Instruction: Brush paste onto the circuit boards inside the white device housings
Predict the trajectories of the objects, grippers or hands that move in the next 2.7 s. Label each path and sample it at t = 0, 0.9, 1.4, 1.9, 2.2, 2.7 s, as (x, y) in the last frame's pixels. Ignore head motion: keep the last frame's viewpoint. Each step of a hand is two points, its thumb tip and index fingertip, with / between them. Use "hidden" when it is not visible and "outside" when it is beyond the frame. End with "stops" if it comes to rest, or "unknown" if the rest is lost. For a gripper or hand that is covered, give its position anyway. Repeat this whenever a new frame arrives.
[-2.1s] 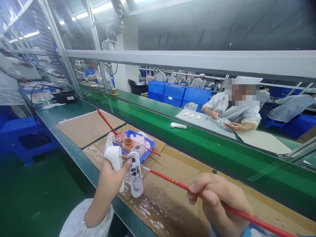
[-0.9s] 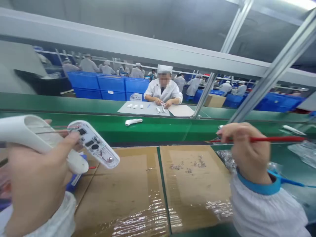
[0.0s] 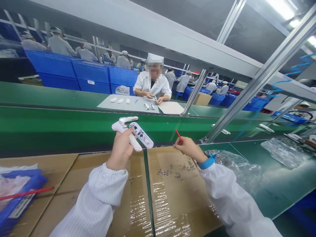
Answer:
red-handled brush: (182, 140) (159, 148) (158, 122) (158, 124) (147, 114) (232, 134)
white housing with circuit board: (132, 134) (130, 132) (124, 131) (122, 130) (122, 127) (122, 127)
white housing with circuit board: (129, 119) (129, 119) (129, 119) (144, 119) (145, 121) (140, 136)
right hand: (173, 145)/(175, 147) (144, 144)/(147, 144) (152, 124)/(154, 125) (145, 124)/(146, 121) (143, 121)/(145, 119) (226, 119)/(203, 118)

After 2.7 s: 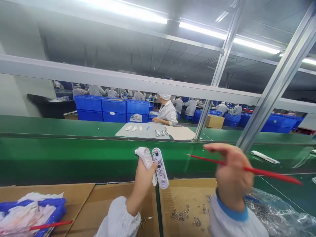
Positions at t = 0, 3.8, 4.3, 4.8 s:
red-handled brush: (239, 167) (196, 197) (190, 198) (197, 186)
right hand: (230, 151)/(209, 150) (195, 201)/(201, 205) (191, 202)/(189, 202) (190, 184)/(191, 190)

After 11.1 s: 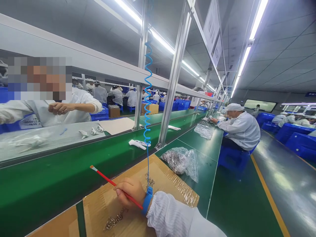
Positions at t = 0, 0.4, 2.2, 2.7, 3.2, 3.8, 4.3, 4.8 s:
red-handled brush: (118, 189) (138, 164) outside outside hidden hidden hidden hidden
right hand: (117, 192)/(114, 192) (140, 169)/(134, 167) outside outside unknown

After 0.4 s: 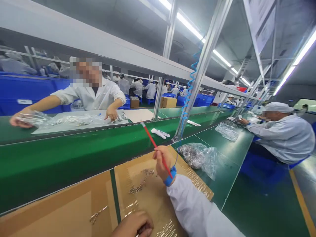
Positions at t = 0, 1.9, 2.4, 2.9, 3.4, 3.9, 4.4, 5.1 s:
red-handled brush: (157, 149) (125, 203) (104, 201) outside outside hidden hidden hidden
right hand: (159, 153)/(154, 151) (137, 206)/(138, 206) (122, 217)/(123, 225) outside unknown

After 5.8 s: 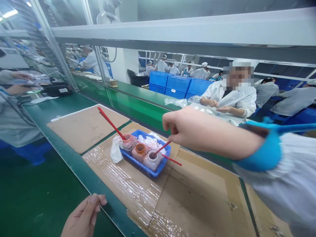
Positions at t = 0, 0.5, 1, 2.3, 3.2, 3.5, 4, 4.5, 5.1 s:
red-handled brush: (165, 145) (169, 142) (173, 143) hidden hidden hidden hidden hidden hidden
small tangled metal springs: hidden hidden hidden hidden hidden hidden hidden (287, 224) (292, 219)
right hand: (176, 132)/(174, 135) (170, 143)/(168, 114) outside/(315, 230) (304, 224)/(297, 222) (288, 222)/(288, 225) (289, 225)/(292, 228) (300, 227)/(294, 227) (296, 227)/(295, 229) (313, 226)/(307, 225)

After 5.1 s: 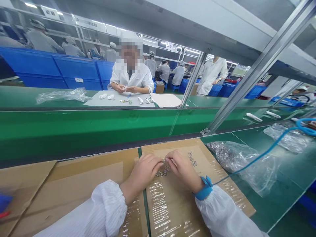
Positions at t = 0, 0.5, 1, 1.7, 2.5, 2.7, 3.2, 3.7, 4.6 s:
small tangled metal springs: (163, 161) (165, 165) (165, 169) (167, 167) (168, 166) (168, 166) (168, 166) (167, 167) (168, 169)
left hand: (162, 164)/(163, 165) (161, 166)/(163, 171) (159, 165)/(161, 174) (160, 168)/(162, 168) (168, 166)/(164, 163) (169, 168)/(164, 161) (164, 166)/(166, 168) (162, 165)/(163, 170) (161, 167)/(165, 171)
right hand: (168, 158)/(166, 160) (169, 166)/(171, 166) (174, 169)/(170, 177) (171, 164)/(173, 166) (174, 162)/(174, 166) (174, 163)/(174, 166) (174, 163)/(174, 167) (173, 164)/(173, 167) (176, 165)/(175, 173)

